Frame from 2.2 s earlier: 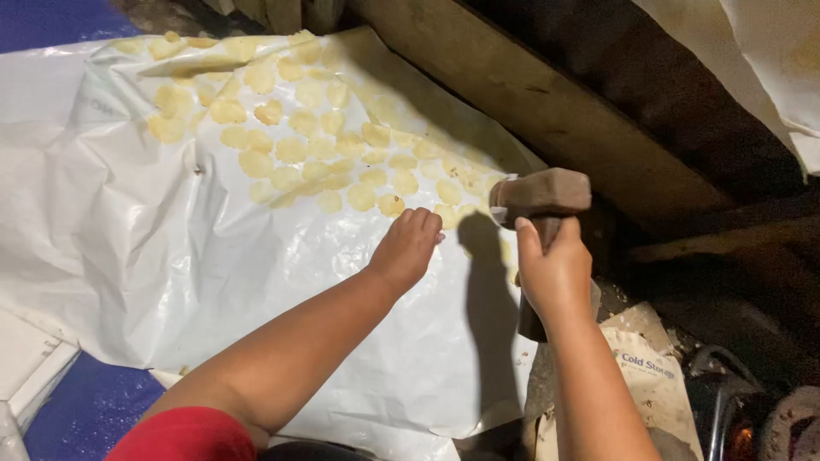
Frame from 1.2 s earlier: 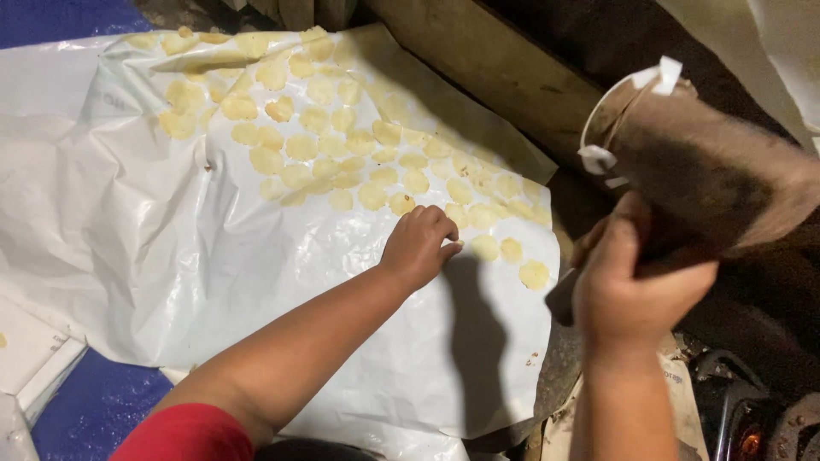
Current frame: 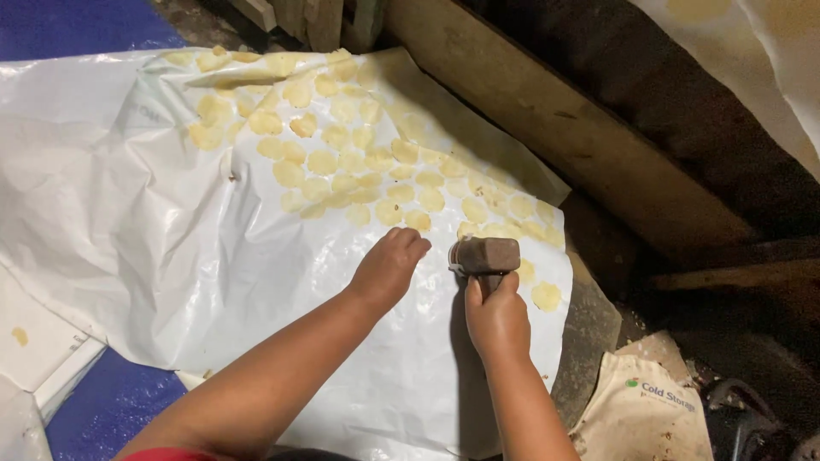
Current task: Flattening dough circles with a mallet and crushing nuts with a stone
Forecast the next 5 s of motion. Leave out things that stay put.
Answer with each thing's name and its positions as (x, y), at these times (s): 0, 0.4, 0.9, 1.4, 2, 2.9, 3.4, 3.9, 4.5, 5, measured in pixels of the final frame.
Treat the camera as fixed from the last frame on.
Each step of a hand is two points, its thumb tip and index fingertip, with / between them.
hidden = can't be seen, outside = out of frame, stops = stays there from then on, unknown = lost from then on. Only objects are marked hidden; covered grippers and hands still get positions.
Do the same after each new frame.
wooden mallet: (487, 266) (591, 209) (469, 225) (553, 184) (456, 221) (486, 298) stops
left hand: (423, 255)/(424, 251) (438, 228)/(437, 229) (395, 253)/(402, 245) (423, 229)/(432, 200) (418, 254)/(400, 212) (347, 249)/(357, 194) unknown
right hand: (476, 284)/(505, 283) (561, 217)/(580, 210) (450, 237)/(473, 242) (521, 194)/(545, 184) (444, 241)/(467, 241) outside outside outside outside outside

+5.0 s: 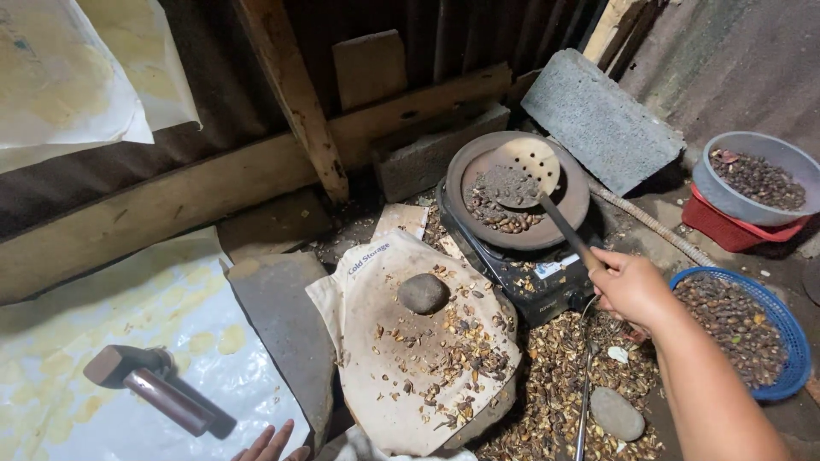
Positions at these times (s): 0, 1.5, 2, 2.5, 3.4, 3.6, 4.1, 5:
perforated metal skimmer: (538, 190) (510, 199) (515, 202) (514, 199) (525, 188) (521, 178) (581, 157) (534, 168)
handful of roasted nuts: hidden hidden hidden (505, 196) (511, 188) (504, 180) (485, 196) (425, 366)
left hand: (304, 452)/(291, 427) (302, 457)/(296, 435) outside/(303, 450) outside/(337, 444) (464, 203)/(470, 208) (476, 203)/(487, 200) (480, 183)/(491, 190) (419, 336)/(432, 349)
right hand: (592, 275)/(590, 255) (600, 250)/(581, 252) (616, 263)/(597, 254) (607, 266)/(593, 260) (630, 277)/(613, 257) (632, 278)/(622, 254) (641, 248)/(641, 230) (605, 274)/(604, 251)

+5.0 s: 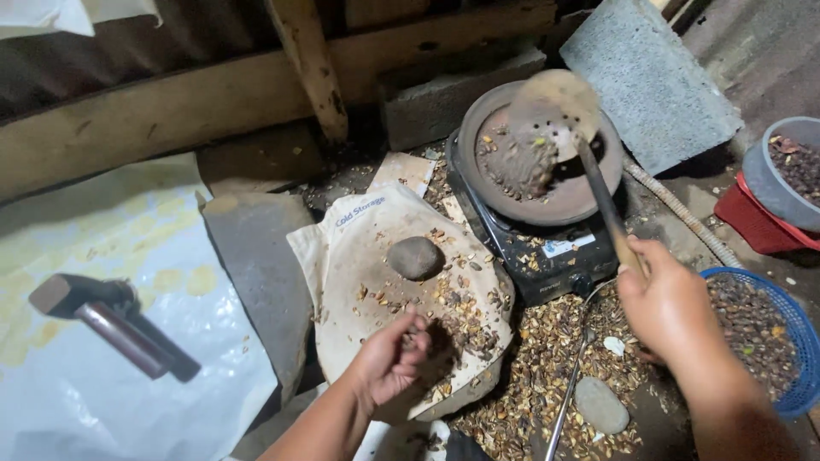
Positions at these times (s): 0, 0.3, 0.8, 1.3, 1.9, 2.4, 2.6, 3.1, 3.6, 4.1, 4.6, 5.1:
perforated metal skimmer: (570, 134) (570, 150) (566, 195) stops
dark round pounding stone: (414, 257) (414, 257) (414, 257) (424, 259) (440, 310) (416, 313) (425, 301) (401, 301) (388, 306) (393, 305) (396, 302) (423, 300)
handful of roasted nuts: (410, 343) (371, 343) (310, 342) hidden hidden hidden hidden hidden hidden (377, 330) (370, 314) (383, 314)
left hand: (408, 309)/(420, 326) (319, 302)/(333, 301) (304, 297)/(326, 304) (399, 328)/(405, 318) (398, 320)/(395, 302) (391, 323)/(386, 305) (387, 314)/(384, 308) (372, 317)/(369, 308) (368, 318)/(362, 300) (367, 315)/(366, 305) (373, 321)/(367, 310) (357, 365)/(351, 343)
right hand: (633, 274)/(636, 246) (566, 253)/(595, 244) (454, 320)/(455, 309) (411, 273)/(416, 246) (424, 324)/(431, 297) (400, 332)/(403, 307) (412, 311)/(426, 283) (390, 319)/(390, 288) (381, 332)/(377, 303) (383, 324)/(386, 289) (383, 324)/(383, 296) (453, 351)/(449, 327)

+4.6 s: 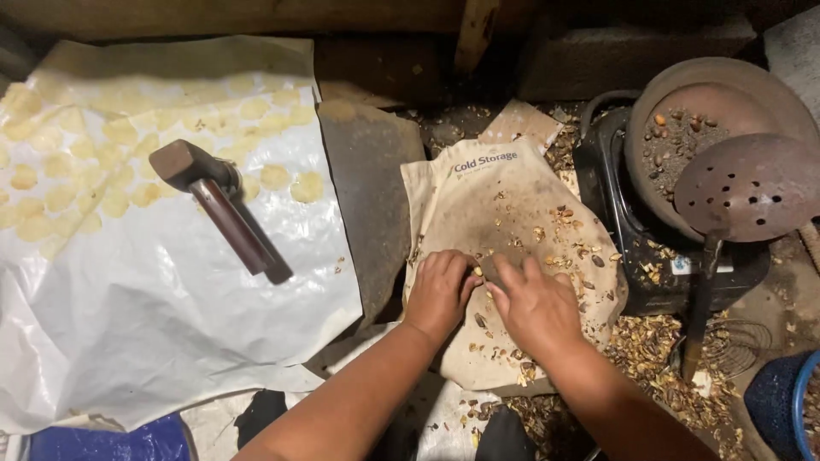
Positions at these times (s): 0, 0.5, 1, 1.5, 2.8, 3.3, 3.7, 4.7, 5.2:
perforated metal skimmer: (737, 207) (737, 207) (737, 207) (737, 207) (737, 207) (737, 207) (710, 204) (704, 89) (704, 89)
dark round pounding stone: (505, 268) (537, 276) stops
handful of roasted nuts: (478, 273) (489, 276) (489, 276) (489, 276) (489, 276) (489, 276) (489, 276) (491, 281) (501, 317)
left hand: (479, 281)/(475, 267) (459, 321)/(459, 298) outside/(478, 453) (474, 432)/(475, 431) (547, 453)/(537, 436) (506, 374)/(511, 405) (489, 340)/(497, 347) (493, 295)/(490, 287) (500, 296)/(511, 301)
right hand: (492, 288)/(496, 258) (570, 341)/(574, 315) (532, 428)/(534, 421) (557, 441)/(556, 436) (558, 442)/(548, 440) outside (696, 347)/(724, 320) (636, 279)/(629, 281) (542, 330)/(534, 318)

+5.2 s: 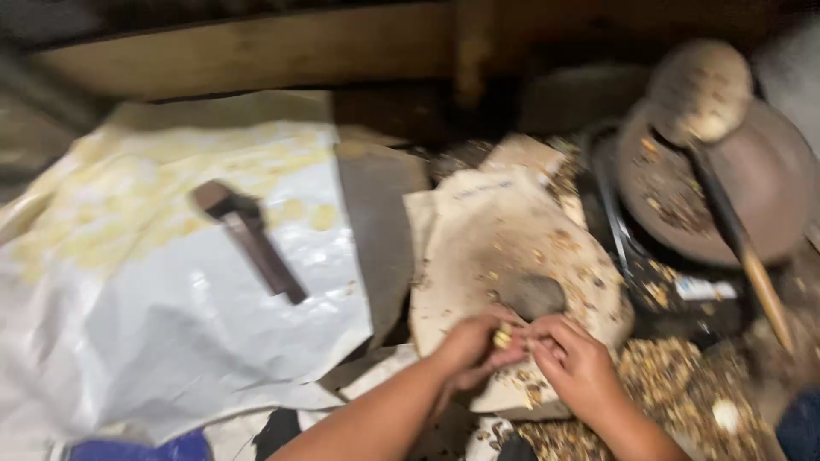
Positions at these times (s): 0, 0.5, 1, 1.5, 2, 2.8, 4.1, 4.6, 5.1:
wooden mallet: (238, 228) (238, 228) (230, 186) (281, 96) (310, 140) (290, 164) (233, 208) (181, 222) (293, 210)
white plastic sheet with flattened yellow discs: (186, 275) (186, 275) (186, 275) (186, 275) (186, 275) (186, 275) (186, 275) (186, 275) (141, 281)
handful of roasted nuts: (504, 337) (343, 257) (200, 186) (325, 172) (280, 175) (245, 171) (201, 234) hidden hidden
left hand: (502, 316)/(513, 321) (332, 149)/(357, 142) (178, 172)/(201, 168) (326, 175)/(327, 171) (280, 170)/(288, 171) (245, 176)/(253, 170) (199, 234)/(208, 226) (162, 242)/(156, 228) (203, 241)/(183, 198)
right hand: (540, 347)/(533, 336) (465, 262)/(478, 269) (228, 203)/(264, 200) (291, 109)/(309, 133) (305, 152)/(339, 155) (289, 176)/(320, 178) (234, 220)/(271, 208) (197, 240)/(224, 224) (294, 224)/(316, 230)

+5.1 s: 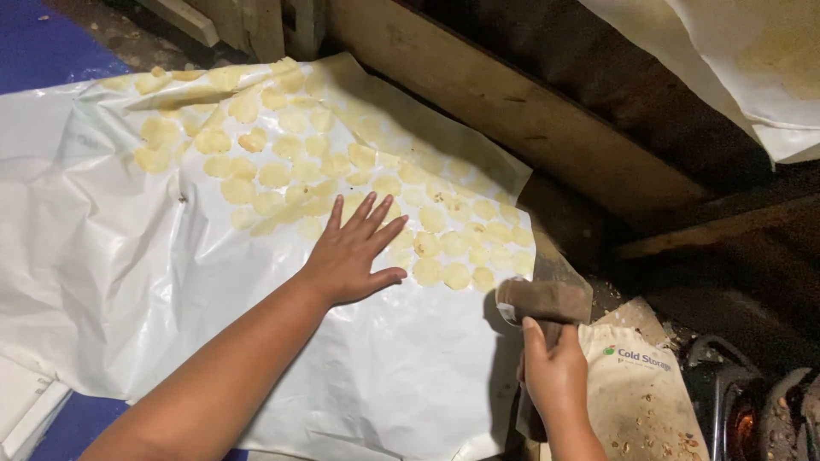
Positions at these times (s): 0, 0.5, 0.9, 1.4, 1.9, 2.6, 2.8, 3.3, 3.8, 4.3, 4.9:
wooden mallet: (543, 318) (521, 323) (524, 317) (530, 337) stops
white plastic sheet with flattened yellow discs: (282, 256) (321, 236) (341, 247) outside stops
left hand: (405, 274)/(403, 216) (449, 205)/(432, 156) (449, 352)/(461, 293) (376, 366)/(394, 312) unknown
right hand: (528, 326)/(536, 339) (510, 338)/(530, 325) (509, 331)/(528, 335) outside/(692, 460) outside outside outside outside outside outside outside

